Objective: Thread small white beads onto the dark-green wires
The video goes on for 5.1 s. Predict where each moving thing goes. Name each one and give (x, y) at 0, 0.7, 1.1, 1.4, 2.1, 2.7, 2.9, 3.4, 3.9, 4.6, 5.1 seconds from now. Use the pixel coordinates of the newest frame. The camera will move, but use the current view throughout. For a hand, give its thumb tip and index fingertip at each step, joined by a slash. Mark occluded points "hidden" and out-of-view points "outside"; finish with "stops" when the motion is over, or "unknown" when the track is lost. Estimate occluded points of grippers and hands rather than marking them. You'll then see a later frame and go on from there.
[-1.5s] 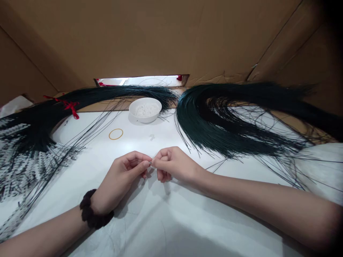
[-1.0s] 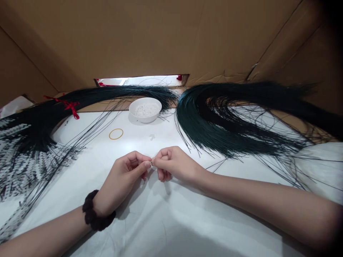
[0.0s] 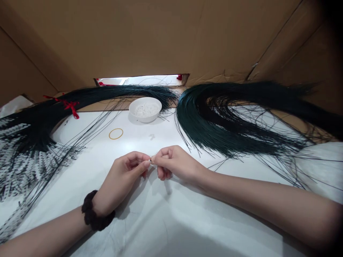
left hand: (151, 161)/(152, 164) (150, 160)/(151, 163) (149, 162)/(152, 164) (148, 164)/(151, 165) (146, 160)/(147, 162) (146, 162)/(147, 163) (146, 162)/(148, 163) (147, 165)/(150, 165) (152, 166)/(150, 166) (153, 165)/(152, 166) (149, 168)/(148, 165)
right hand: (153, 161)/(156, 167) (150, 158)/(155, 168) (151, 158)/(154, 168) (150, 156)/(156, 169) (150, 157)/(152, 166) (152, 160)/(153, 166) (151, 161)/(152, 166) (153, 165)/(154, 169) (154, 167)/(154, 170) (155, 169)/(155, 170) (147, 169)/(153, 170)

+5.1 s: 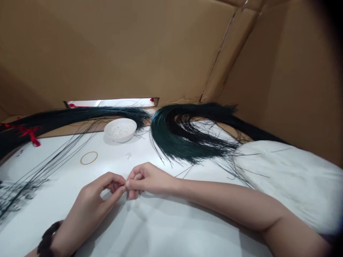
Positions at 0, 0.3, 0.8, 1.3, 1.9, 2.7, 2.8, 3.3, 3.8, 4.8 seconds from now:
small bunch of dark-green wires: (126, 185) (127, 185) (125, 186) (126, 188) (127, 189) (138, 187) (139, 184) (139, 183) stops
left hand: (126, 188)/(125, 186) (126, 189)/(126, 185) (124, 190)/(124, 185) (122, 190)/(123, 188) (124, 188)/(125, 190) (134, 185)/(138, 188) (133, 184)/(138, 187) (132, 183)/(136, 183) (132, 179)/(135, 178) (125, 163)/(123, 166)
right hand: (123, 190)/(129, 190) (123, 191)/(130, 189) (120, 198)/(130, 189) (124, 198)/(130, 191) (133, 194)/(130, 191) (138, 188)/(140, 190) (138, 181)/(140, 189) (142, 184)/(139, 189) (143, 185)/(143, 188) (143, 186)/(146, 187)

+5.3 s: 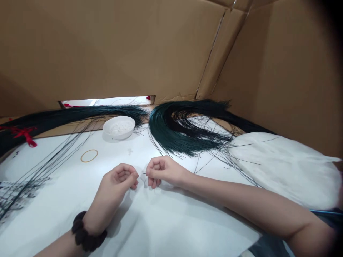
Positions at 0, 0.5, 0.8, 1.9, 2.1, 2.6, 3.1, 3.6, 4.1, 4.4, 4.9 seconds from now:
small bunch of dark-green wires: (145, 173) (144, 178) (145, 177) (146, 177) (146, 177) (146, 178) (145, 178) (145, 179) (143, 182) stops
left hand: (139, 172)/(136, 175) (144, 176)/(143, 177) (143, 177)/(145, 176) (144, 177)/(145, 176) (144, 178)/(145, 176) (144, 178)/(146, 177) (145, 177)/(146, 178) (144, 178)/(145, 180) (141, 182)/(146, 180) (139, 182)/(144, 183) (140, 184)/(145, 186)
right hand: (144, 174)/(148, 176) (145, 178)/(146, 182) (149, 181)/(148, 182) (149, 180)/(149, 181) (150, 181)/(150, 182) (147, 182)/(149, 182) (147, 181)/(148, 183) (145, 180)/(148, 184) (142, 181)/(144, 183) (143, 185)/(145, 186) (145, 188)/(144, 189)

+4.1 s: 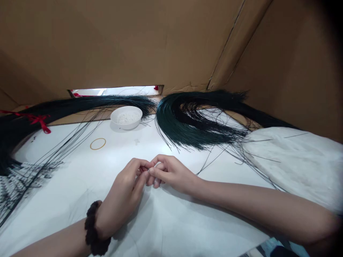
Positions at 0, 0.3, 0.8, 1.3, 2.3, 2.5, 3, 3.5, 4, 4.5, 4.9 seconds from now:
small bunch of dark-green wires: (149, 171) (148, 171) (148, 169) (148, 167) (151, 164) stops
left hand: (148, 171)/(152, 170) (145, 171)/(151, 172) (146, 173)/(152, 175) (136, 144)/(133, 143) (148, 162)/(152, 162) stops
right hand: (149, 170)/(150, 172) (150, 174)/(152, 175) (152, 177)/(151, 178) (150, 168)/(153, 171) (153, 167)/(154, 168) (154, 168)/(154, 169) stops

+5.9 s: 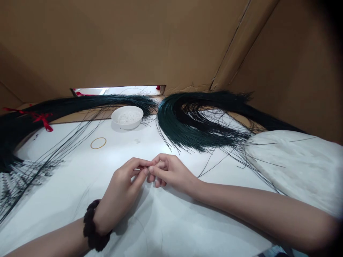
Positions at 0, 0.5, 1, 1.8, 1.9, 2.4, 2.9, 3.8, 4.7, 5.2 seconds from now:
small bunch of dark-green wires: (148, 168) (149, 170) (148, 164) (152, 161) stops
left hand: (148, 169)/(153, 167) (145, 170)/(148, 170) (133, 147)/(133, 142) (145, 158)/(144, 157) (151, 163)/(150, 162) (152, 162)/(155, 162) (153, 160)/(157, 161) stops
right hand: (149, 168)/(152, 170) (154, 176)/(152, 172) (150, 166)/(153, 169) (154, 164)/(155, 166) (155, 164)/(155, 165) (156, 165)/(157, 166) stops

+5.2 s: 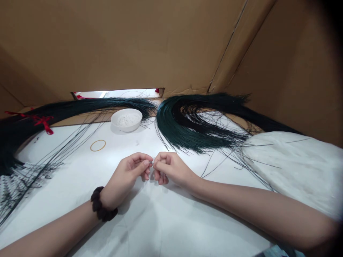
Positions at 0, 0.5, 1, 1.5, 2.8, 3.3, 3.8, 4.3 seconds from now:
left hand: (153, 161)/(154, 162) (151, 162)/(153, 163) (148, 160)/(149, 163) (147, 163)/(146, 166) (135, 145)/(135, 145) (135, 150)/(134, 155) (149, 156)/(148, 165) (149, 157)/(148, 165)
right hand: (156, 167)/(156, 168) (153, 166)/(155, 169) (149, 164)/(150, 165) (150, 169)/(151, 165) (148, 167)/(152, 168) (151, 168)/(152, 166) (149, 160)/(153, 164) (153, 162)/(156, 163)

